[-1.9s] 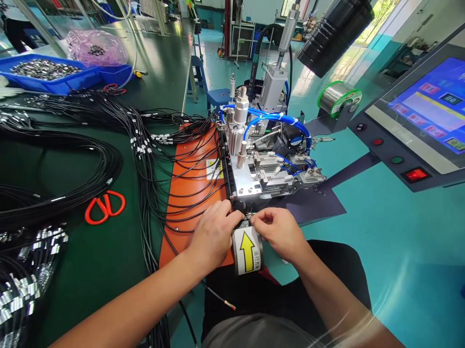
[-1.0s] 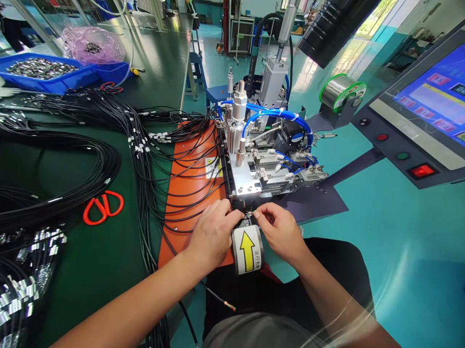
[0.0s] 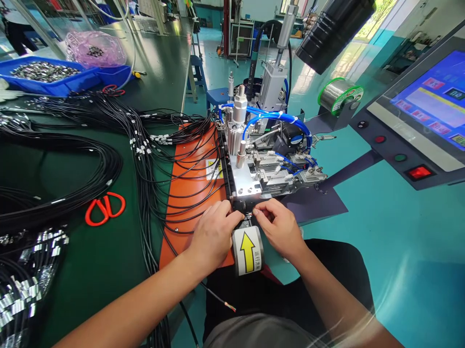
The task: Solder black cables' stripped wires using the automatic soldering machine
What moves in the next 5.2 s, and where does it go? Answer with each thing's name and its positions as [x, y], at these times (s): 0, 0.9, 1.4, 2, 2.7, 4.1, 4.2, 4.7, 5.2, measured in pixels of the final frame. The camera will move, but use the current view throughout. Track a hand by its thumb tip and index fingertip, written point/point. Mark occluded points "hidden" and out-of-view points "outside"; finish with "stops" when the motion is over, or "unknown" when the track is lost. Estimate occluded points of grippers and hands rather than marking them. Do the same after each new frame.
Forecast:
black cable with stripped end: [180, 232] [191, 208] stops
black cable with stripped end: [212, 292] [212, 292] [210, 295] [185, 234] [190, 222] stops
left hand: [233, 221]/[241, 221] [231, 227]/[238, 223] [228, 230]/[232, 231] [244, 238]/[248, 246] [248, 224]/[245, 227] [249, 226]/[250, 225] [248, 224]/[247, 227] [247, 223]/[245, 230] [248, 221]/[245, 231]
right hand: [258, 210]/[254, 216] [249, 255]/[248, 267] [214, 316]/[219, 321] [253, 241]/[247, 246] [271, 226]/[270, 216] [268, 226]/[263, 229] [267, 228]/[263, 229] [267, 223]/[263, 214] [266, 223]/[260, 218]

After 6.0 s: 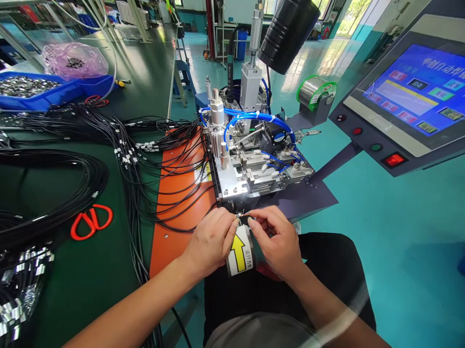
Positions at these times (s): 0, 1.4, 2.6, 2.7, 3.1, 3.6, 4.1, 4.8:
right hand: [254, 221]/[249, 216] [251, 233]/[247, 213] [252, 227]/[244, 221] [253, 223]/[247, 215] [254, 224]/[247, 214] [249, 220]/[245, 224] [254, 219]/[253, 215] [253, 220]/[247, 214]

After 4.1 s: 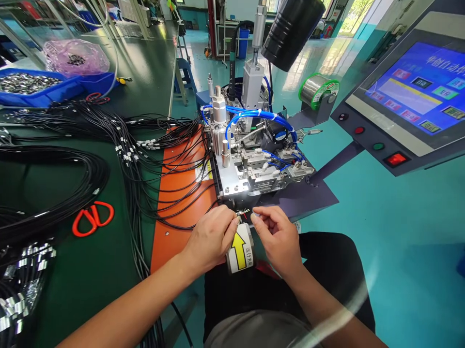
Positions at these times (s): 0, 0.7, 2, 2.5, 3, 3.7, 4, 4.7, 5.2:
right hand: [255, 218]/[254, 213] [254, 218]/[248, 212] [259, 220]/[251, 210] [256, 225]/[248, 216] [254, 211]/[250, 217] [254, 211]/[251, 218] [247, 215]/[247, 221] [242, 210]/[241, 213] [249, 206]/[250, 214]

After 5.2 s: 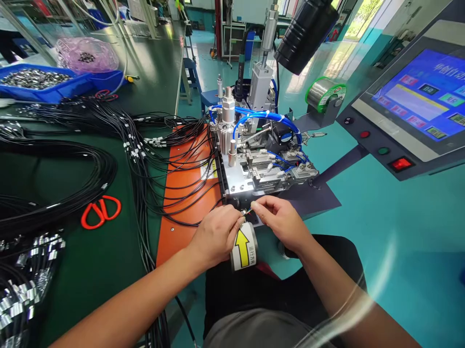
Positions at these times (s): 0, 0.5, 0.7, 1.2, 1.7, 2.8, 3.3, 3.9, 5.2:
left hand: [242, 220]/[238, 228] [237, 219]/[241, 215] [234, 217]/[239, 217] [229, 217]/[239, 216] stops

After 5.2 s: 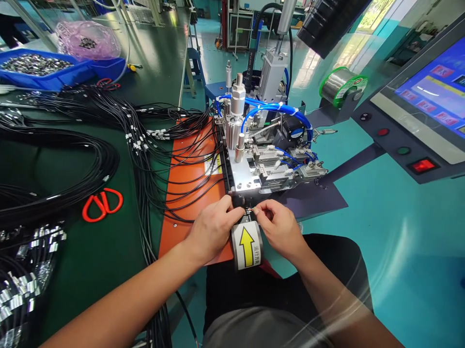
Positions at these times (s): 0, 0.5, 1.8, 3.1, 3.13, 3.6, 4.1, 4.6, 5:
black cable with stripped end: [183, 220] [183, 220] [182, 220] [188, 212] stops
black cable with stripped end: [187, 312] [187, 312] [187, 312] [183, 324] [182, 328] [223, 261] [185, 227] stops
left hand: [235, 215]/[241, 216] [235, 215]/[241, 216] [230, 218]/[239, 217] [225, 255]/[234, 253] [225, 257]/[235, 255] [254, 243]/[263, 236] [254, 229]/[249, 234] [252, 224]/[255, 216] [248, 221]/[249, 222]
right hand: [258, 210]/[257, 217] [258, 206]/[250, 206] [255, 203]/[254, 214] outside/[168, 332] outside/[168, 332] [254, 253]/[249, 255] [263, 229]/[266, 215] [270, 230]/[271, 217] [267, 225]/[265, 212]

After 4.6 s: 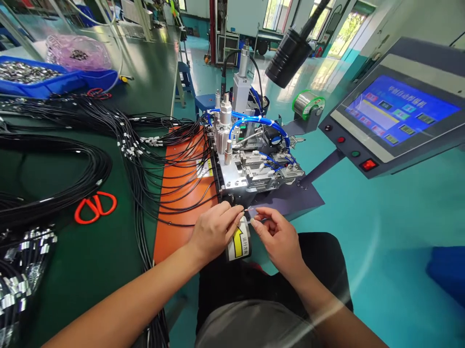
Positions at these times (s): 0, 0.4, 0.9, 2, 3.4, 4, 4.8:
left hand: [241, 218]/[243, 212] [237, 216]/[238, 217] [237, 216]/[238, 218] [237, 218]/[237, 221] [239, 217]/[241, 219] [239, 220]/[243, 220] [239, 217]/[245, 218]
right hand: [256, 222]/[257, 212] [254, 219]/[252, 208] [253, 220]/[249, 207] [248, 215]/[245, 217] [260, 210]/[255, 206] [255, 213]/[249, 216] [252, 209]/[248, 215]

